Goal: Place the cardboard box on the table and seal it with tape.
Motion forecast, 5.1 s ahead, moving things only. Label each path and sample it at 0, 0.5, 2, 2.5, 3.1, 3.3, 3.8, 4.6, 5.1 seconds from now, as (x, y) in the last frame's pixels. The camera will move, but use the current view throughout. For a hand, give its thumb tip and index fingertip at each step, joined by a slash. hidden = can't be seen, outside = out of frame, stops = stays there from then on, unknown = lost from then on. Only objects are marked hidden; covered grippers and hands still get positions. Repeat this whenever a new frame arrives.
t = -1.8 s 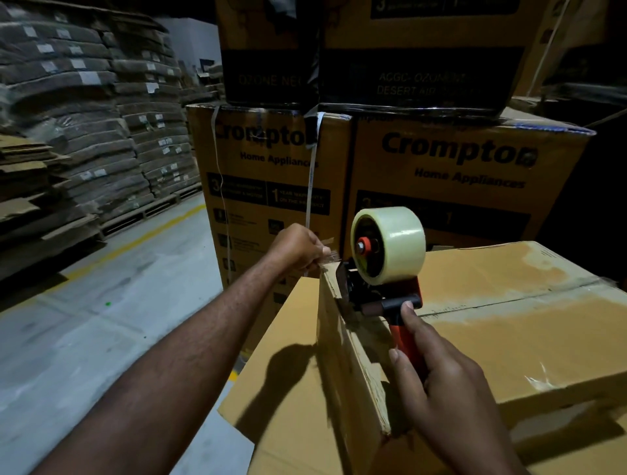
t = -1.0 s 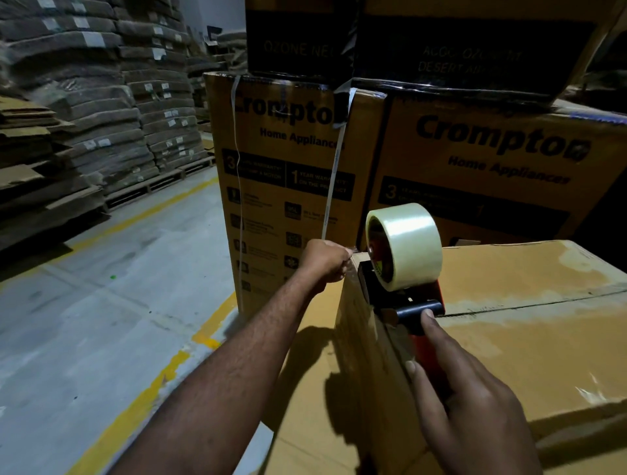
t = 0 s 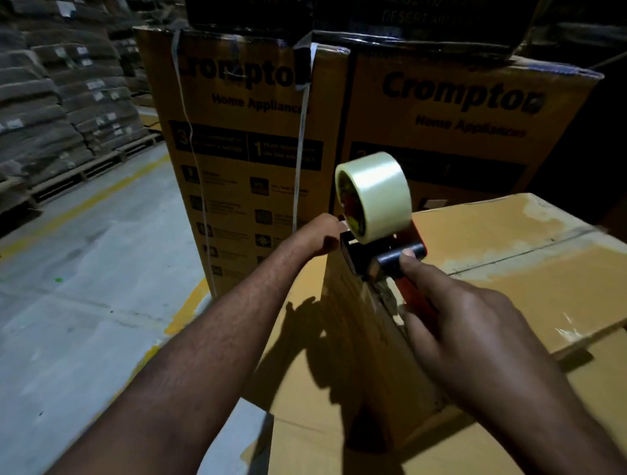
red tape dispenser with clear tape roll: (382, 245) (395, 290) (527, 434) outside outside outside outside outside outside
left hand: (351, 229)/(344, 241) (350, 231)/(343, 230) (438, 331)/(431, 281) (456, 355)/(439, 312) (456, 363)/(454, 326) (457, 384)/(457, 340) (464, 415)/(469, 339) (431, 387)/(451, 327) (465, 383)/(462, 356)
right hand: (396, 301)/(401, 224) (410, 357)/(419, 267) outside/(568, 427) outside outside outside outside outside outside

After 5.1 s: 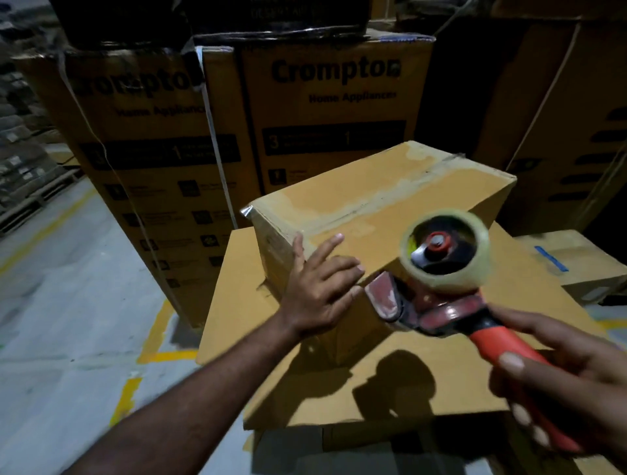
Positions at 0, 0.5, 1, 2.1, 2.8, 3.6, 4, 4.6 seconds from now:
red tape dispenser with clear tape roll: (446, 299) (331, 163) (314, 176) (308, 181) (310, 181) (307, 183) (300, 183) (306, 182)
left hand: (357, 278)/(357, 263) (342, 278)/(333, 237) (292, 215)/(274, 205) (271, 181)/(242, 187) (241, 229)/(230, 223) (245, 209)/(252, 201) (264, 190)/(274, 201) (280, 221)/(261, 229)
right hand: (504, 368)/(482, 309) (334, 209)/(346, 173) (315, 211)/(325, 187) (305, 213)/(319, 186) (307, 213)/(318, 183) (303, 215)/(313, 185) (299, 214)/(311, 184) (301, 213)/(314, 189)

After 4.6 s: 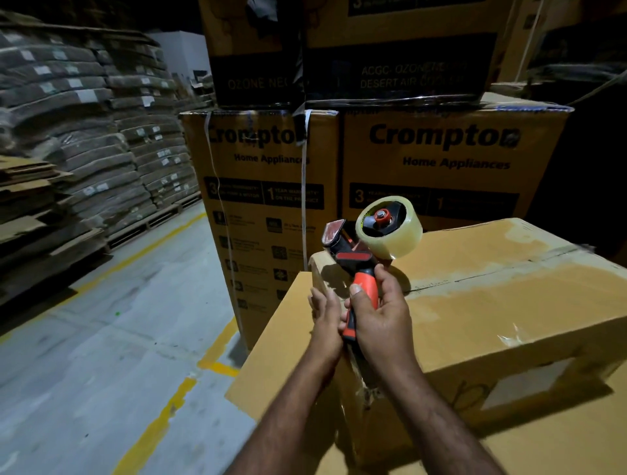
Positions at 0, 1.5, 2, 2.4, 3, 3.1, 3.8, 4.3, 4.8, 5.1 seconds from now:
red tape dispenser with clear tape roll: (367, 252) (504, 260) (604, 286) outside outside outside outside outside outside outside
brown cardboard box with white label: (460, 318) (424, 334) (423, 323) stops
left hand: (333, 285)/(318, 284) (264, 306)/(252, 288) (406, 321)/(401, 303) (477, 279)/(474, 295) outside outside (618, 267)/(621, 278) (613, 255)/(603, 260) (600, 271)/(592, 276) (585, 269)/(583, 278)
right hand: (354, 284)/(377, 260) (480, 297)/(510, 269) (562, 336)/(615, 304) (624, 377)/outside outside outside outside outside outside outside

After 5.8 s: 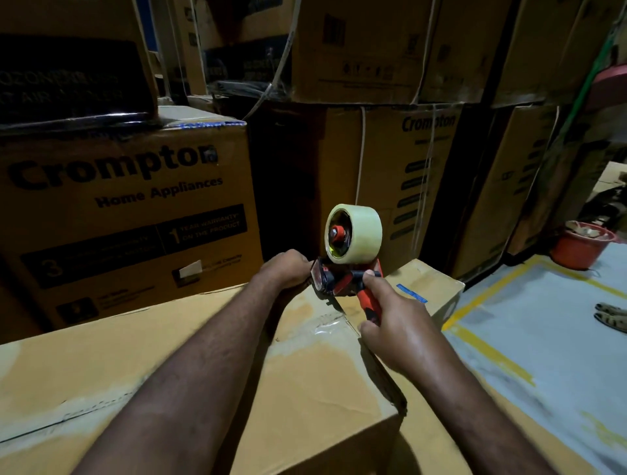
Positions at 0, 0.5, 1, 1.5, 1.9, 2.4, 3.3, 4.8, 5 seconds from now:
red tape dispenser with clear tape roll: (353, 269) (384, 297) (389, 304) (445, 361) (447, 374) (513, 466) outside (472, 453) (418, 405)
brown cardboard box with white label: (211, 392) (211, 392) (211, 392) (211, 392) (211, 392) (211, 392) (203, 422) (180, 416) (177, 399)
left hand: (313, 265)/(305, 280) (318, 262)/(310, 274) (339, 287)/(337, 291) (351, 287)/(339, 293) (371, 327)/(349, 343) (404, 344)/(377, 345) (428, 412)/(396, 400) (399, 451)/(380, 424) (392, 432)/(386, 409)
right hand: (369, 317)/(365, 263) (403, 357)/(401, 291) (407, 365)/(409, 298) (473, 446)/(474, 353) (480, 469)/(470, 369) outside outside outside/(487, 467) (415, 444)/(420, 411)

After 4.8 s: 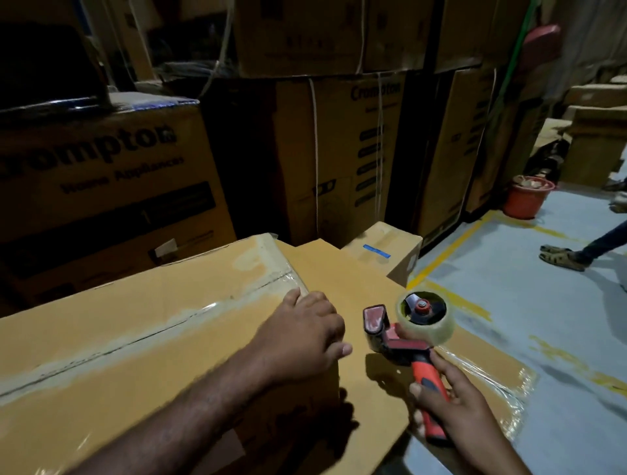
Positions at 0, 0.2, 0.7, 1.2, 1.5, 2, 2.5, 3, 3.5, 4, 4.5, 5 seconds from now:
red tape dispenser with clear tape roll: (411, 341) (374, 320) (335, 301) (336, 283) stops
left hand: (352, 340)/(340, 330) (347, 331)/(344, 320) (336, 291)/(331, 289) (350, 305)/(332, 252) (287, 244)/(277, 232) (290, 250)/(282, 237) (270, 232)/(263, 235) (270, 221)/(266, 226) (264, 229)/(268, 238) (282, 238)/(281, 249) (283, 237)/(281, 248) (302, 250)/(287, 272)
right hand: (406, 393)/(424, 350) (372, 347)/(377, 326) (330, 321)/(328, 313) (327, 255)/(320, 246) (288, 282)/(298, 250) (291, 285)/(299, 256) (282, 278)/(295, 261) (270, 242)/(273, 240) (281, 253)/(292, 264) (277, 249)/(285, 248) (313, 272)/(321, 285) (311, 271)/(319, 288)

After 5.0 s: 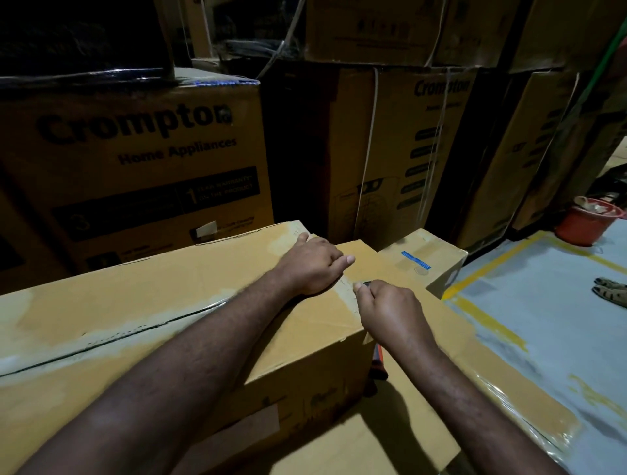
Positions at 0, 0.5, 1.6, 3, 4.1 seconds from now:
left hand: (351, 254)/(331, 275) (321, 302)/(312, 265) outside outside outside
right hand: (361, 280)/(367, 299) (354, 304)/(346, 273) (77, 370)/(75, 367) outside (263, 284)/(269, 255)

